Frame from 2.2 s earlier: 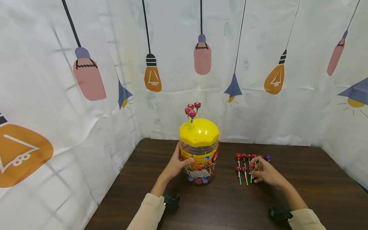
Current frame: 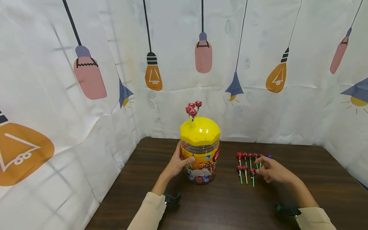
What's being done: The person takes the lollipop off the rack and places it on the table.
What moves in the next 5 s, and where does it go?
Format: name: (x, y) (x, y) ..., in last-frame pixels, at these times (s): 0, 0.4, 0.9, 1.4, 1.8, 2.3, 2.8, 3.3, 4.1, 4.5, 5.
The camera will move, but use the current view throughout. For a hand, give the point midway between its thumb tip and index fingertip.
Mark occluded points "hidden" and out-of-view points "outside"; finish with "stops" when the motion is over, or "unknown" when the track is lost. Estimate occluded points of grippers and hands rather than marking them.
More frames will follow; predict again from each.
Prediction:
red lollipop with yellow stick: (193, 116) (193, 116) (193, 116) (193, 116) (193, 116) (193, 113) (201, 115) (213, 123) (240, 145) (251, 154) (259, 157)
right hand: (251, 168) (242, 156) (212, 126) (191, 114) (187, 114) (188, 110) (194, 112) (207, 121) (235, 143) (247, 152) (254, 156)

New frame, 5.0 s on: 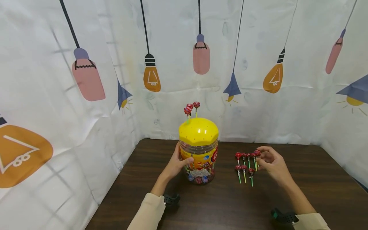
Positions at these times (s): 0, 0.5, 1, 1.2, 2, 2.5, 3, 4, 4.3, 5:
red lollipop with yellow stick: (257, 157) (261, 161) (260, 167) (259, 169) (257, 171) stops
right hand: (252, 156) (257, 161) (254, 167) (253, 168) (252, 171) (252, 172) (253, 173) (224, 138) (204, 116) (190, 107)

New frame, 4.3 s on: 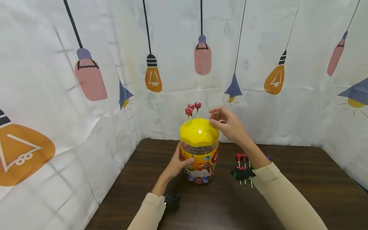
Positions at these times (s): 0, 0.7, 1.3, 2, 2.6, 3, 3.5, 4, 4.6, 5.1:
red lollipop with yellow stick: (197, 108) (197, 108) (204, 99) (223, 114) (237, 126) (249, 137) (261, 150) (266, 161) (263, 168) (263, 170)
right hand: (205, 117) (191, 107) (197, 96) (216, 111) (230, 123) (243, 134) (255, 148) (260, 159) (257, 167) (257, 170)

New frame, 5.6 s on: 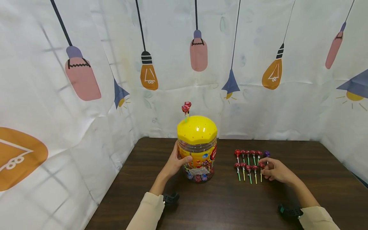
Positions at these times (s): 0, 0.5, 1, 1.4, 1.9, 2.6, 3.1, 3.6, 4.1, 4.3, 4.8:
red lollipop with yellow stick: (188, 105) (188, 105) (188, 105) (188, 105) (188, 105) (189, 104) (202, 100) (216, 109) (229, 119) (232, 123) (245, 136)
right hand: (255, 169) (256, 169) (252, 150) (218, 128) (191, 106) (183, 102) (195, 97) (210, 106) (222, 116) (226, 121) (240, 134)

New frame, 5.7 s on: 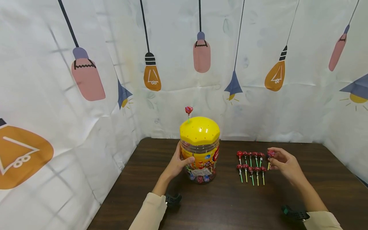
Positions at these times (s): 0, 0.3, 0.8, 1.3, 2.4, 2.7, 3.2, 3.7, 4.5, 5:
red lollipop with yellow stick: (270, 157) (273, 160) (273, 168) (271, 171) stops
red lollipop with green stick: (189, 112) (189, 112) (189, 112) (189, 112) (189, 112) (189, 112) (189, 112) (189, 112) (189, 110) (198, 108)
right hand: (264, 156) (268, 159) (267, 168) (266, 170) (267, 167) (257, 154) (209, 125) (185, 110) (181, 107) (189, 104)

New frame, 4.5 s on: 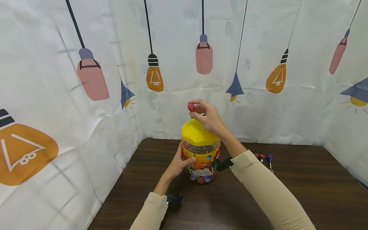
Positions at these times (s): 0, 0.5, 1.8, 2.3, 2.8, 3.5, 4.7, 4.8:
red lollipop with green stick: (191, 111) (200, 109) (248, 136) (267, 146) (275, 153) (279, 163) (277, 174) (278, 174)
right hand: (184, 108) (192, 105) (243, 134) (262, 144) (270, 151) (274, 162) (273, 173) (273, 174)

